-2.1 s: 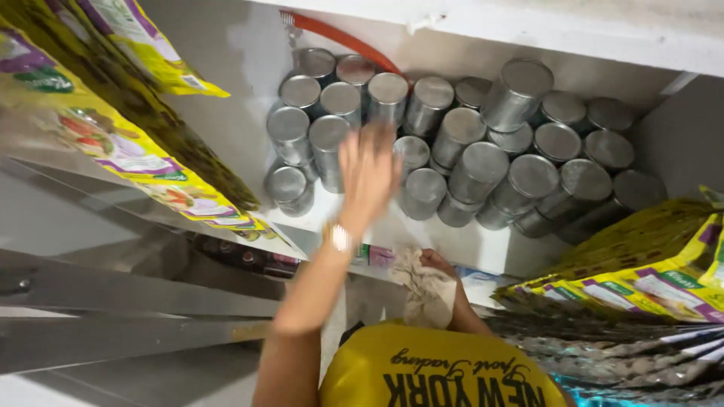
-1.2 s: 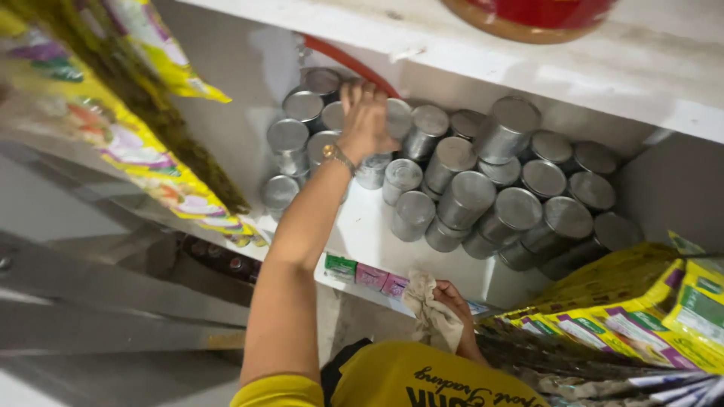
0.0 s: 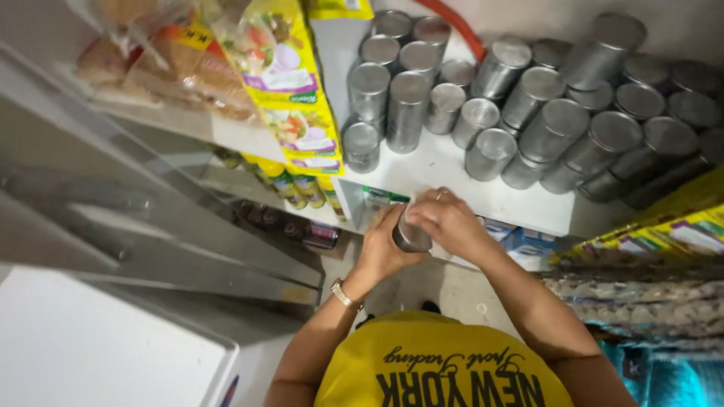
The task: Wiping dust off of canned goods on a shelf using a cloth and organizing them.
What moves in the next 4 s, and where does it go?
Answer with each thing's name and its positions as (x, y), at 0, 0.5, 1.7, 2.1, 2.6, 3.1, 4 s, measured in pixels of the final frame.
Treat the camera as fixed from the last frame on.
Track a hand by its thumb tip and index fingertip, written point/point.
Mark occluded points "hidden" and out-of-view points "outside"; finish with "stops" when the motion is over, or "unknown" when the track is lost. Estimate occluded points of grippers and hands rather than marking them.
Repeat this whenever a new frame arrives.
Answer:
beige cloth: (430, 232) (439, 265) (480, 234) (457, 256) (474, 253) (481, 260) (512, 259)
silver tin can: (412, 232) (412, 238) (463, 217) (451, 200) (396, 159) (404, 149) (404, 149)
left hand: (425, 255)/(406, 203) (425, 257)/(418, 209) (467, 227)/(442, 198) (460, 214)/(428, 181) (412, 173)/(371, 154) (450, 156)/(456, 129) (428, 122)/(442, 80)
right hand: (418, 222)/(415, 216) (421, 239)/(418, 232) (480, 211)/(449, 205) (451, 238)/(440, 239) (479, 231)/(465, 230) (489, 235)/(474, 234) (522, 230)/(512, 224)

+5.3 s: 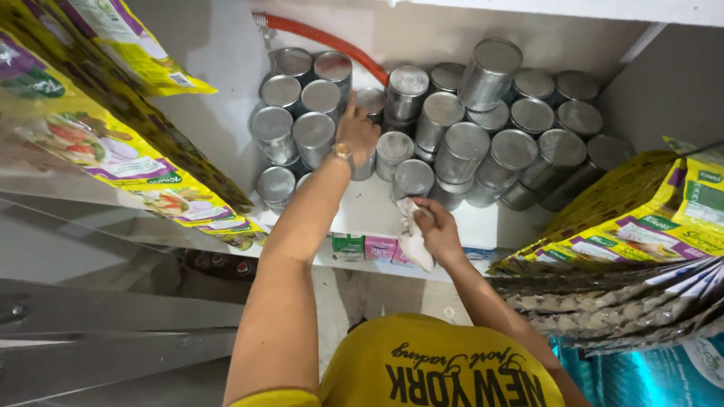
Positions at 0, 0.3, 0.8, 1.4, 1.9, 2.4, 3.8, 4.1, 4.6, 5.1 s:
beige cloth: (413, 237) (411, 238) (419, 219) (427, 265) (423, 276) (411, 256) (373, 219) (385, 205) (380, 201) (398, 247)
silver tin can: (364, 161) (368, 132) (374, 114) (404, 226) (389, 225) (373, 235) (364, 243) (375, 240) (376, 245) (378, 233)
left hand: (373, 135)/(367, 136) (369, 118)/(369, 117) (369, 130)/(376, 86) (422, 253)/(387, 204) (405, 251)/(371, 202) (389, 253)/(366, 211) (377, 251)/(359, 216) (390, 263)/(362, 216) (395, 267)/(371, 218) (392, 256)/(366, 217)
right hand: (416, 214)/(412, 204) (413, 214)/(409, 204) (438, 193)/(430, 183) (439, 220)/(415, 213) (411, 242)/(409, 223) (398, 247)/(395, 240) (386, 236)/(390, 201) (398, 229)/(391, 222) (387, 228)/(384, 222) (391, 250)/(399, 215)

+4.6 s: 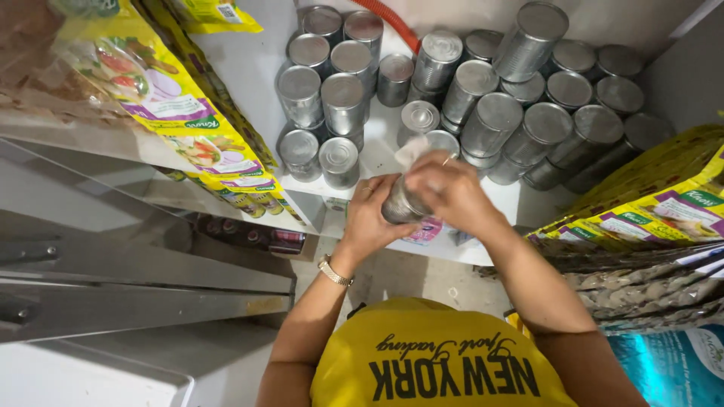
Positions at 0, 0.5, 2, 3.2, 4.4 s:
beige cloth: (413, 156) (427, 204) (450, 245) (468, 235) (459, 244)
silver tin can: (404, 201) (405, 191) (434, 202) (449, 181) (449, 181)
left hand: (420, 226)/(400, 175) (418, 215)/(393, 176) (445, 225)/(422, 182) (438, 200)/(419, 164) (399, 63)/(393, 64)
right hand: (418, 183)/(416, 177) (419, 206)/(429, 173) (460, 209)/(435, 200) (464, 210)/(455, 204) (479, 226)/(473, 217)

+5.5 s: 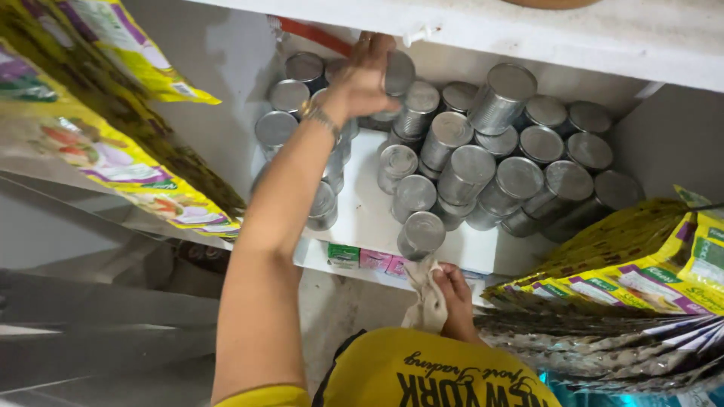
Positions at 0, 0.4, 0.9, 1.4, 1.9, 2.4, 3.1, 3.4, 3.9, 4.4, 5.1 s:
beige cloth: (425, 296) (451, 237) (424, 243) (427, 256) (404, 256) (408, 272) (429, 282) (411, 298) (447, 303) (462, 303) (457, 300)
silver tin can: (394, 77) (403, 222) (398, 257) (384, 287) (364, 281) (377, 285) (388, 281) (389, 235) (402, 109) (382, 120) (381, 129)
left hand: (397, 110)/(392, 42) (421, 246)/(376, 178) (416, 271)/(378, 220) (396, 312)/(356, 233) (384, 300)/(337, 233) (389, 304)/(355, 235) (388, 285)/(387, 239) (408, 261)/(365, 203) (393, 129)/(403, 74) (387, 97)/(384, 93) (386, 100)/(381, 93)
right hand: (442, 272)/(435, 269) (457, 249)/(464, 229) (437, 247)/(437, 221) (447, 255)/(437, 235) (398, 278)/(394, 269) (395, 262)/(395, 254) (424, 246)/(409, 232) (427, 253)/(406, 248) (469, 267)/(443, 270) (483, 270)/(455, 272) (475, 271)/(455, 272)

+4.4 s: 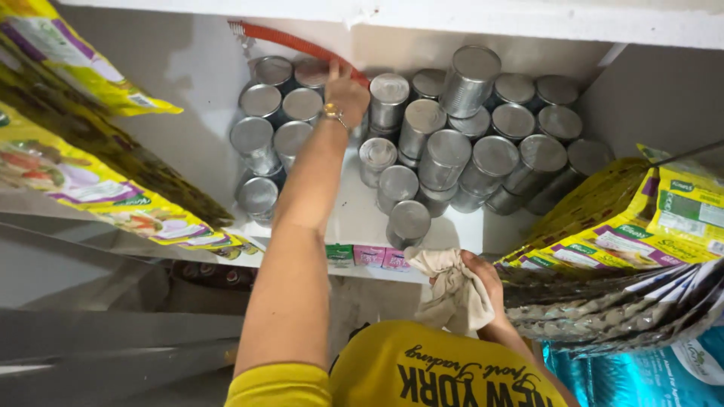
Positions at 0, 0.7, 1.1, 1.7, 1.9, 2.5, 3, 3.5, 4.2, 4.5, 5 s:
beige cloth: (455, 289) (451, 287) (449, 297) (443, 295) (440, 301) (451, 296) (449, 282) (423, 273) (388, 138) (389, 137) (405, 190)
silver tin can: (407, 224) (407, 224) (407, 224) (417, 228) (406, 232) (364, 92) (358, 87) (356, 97) (334, 73) (336, 80) (350, 76)
silver tin can: (358, 122) (359, 131) (357, 130) (354, 127) (354, 127) (354, 127) (354, 127) (354, 127) (341, 116) (342, 121) (348, 133)
left hand: (359, 99)/(356, 97) (360, 103)/(355, 97) (369, 103)/(380, 66) (428, 244)/(395, 210) (417, 247)/(389, 213) (362, 116)/(349, 66) (345, 95)/(344, 72) (356, 120)/(346, 68) (349, 82)/(328, 51) (348, 87)/(331, 59) (362, 97)/(349, 53)
right hand: (471, 254)/(445, 260) (464, 256)/(446, 260) (459, 259)/(437, 267) (470, 266)/(447, 258) (467, 272)/(449, 266) (480, 266)/(465, 261) (477, 256)/(460, 248) (438, 248)/(433, 236) (341, 133)/(345, 130) (339, 132)/(340, 128) (381, 158)/(390, 157)

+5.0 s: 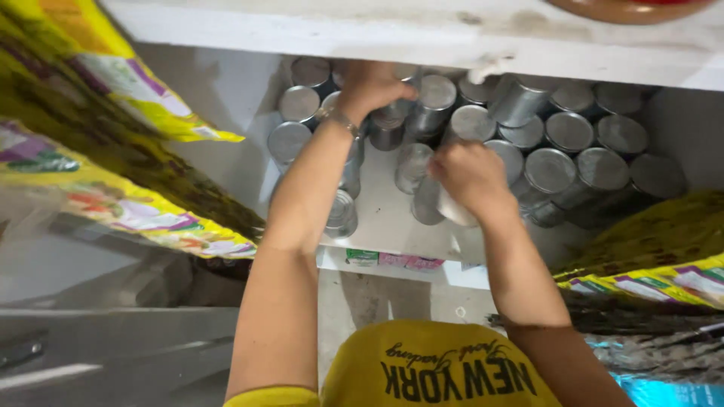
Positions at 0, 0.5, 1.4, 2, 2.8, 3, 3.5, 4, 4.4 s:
beige cloth: (455, 206) (485, 259) (497, 316) (472, 298) (501, 319) (514, 324) (519, 320) (487, 305) (455, 291)
silver tin can: (342, 214) (342, 214) (342, 214) (347, 210) (406, 142) (405, 133) (400, 135) (394, 134) (393, 132)
silver tin can: (402, 77) (407, 86) (404, 103) (400, 98) stops
left hand: (413, 100)/(402, 51) (408, 109)/(408, 58) (402, 101)/(406, 56) (367, 233)/(336, 196) (406, 139)/(418, 122) (423, 129)/(423, 121) (390, 160)/(412, 118) (395, 155)/(403, 108) (398, 151)/(395, 102)
right hand: (432, 170)/(440, 169) (468, 211)/(475, 203) (482, 291)/(485, 269) (489, 263)/(463, 263) (519, 282)/(491, 273) (536, 291)/(505, 279) (544, 288)/(512, 276) (507, 272)/(482, 263) (449, 261)/(453, 245)

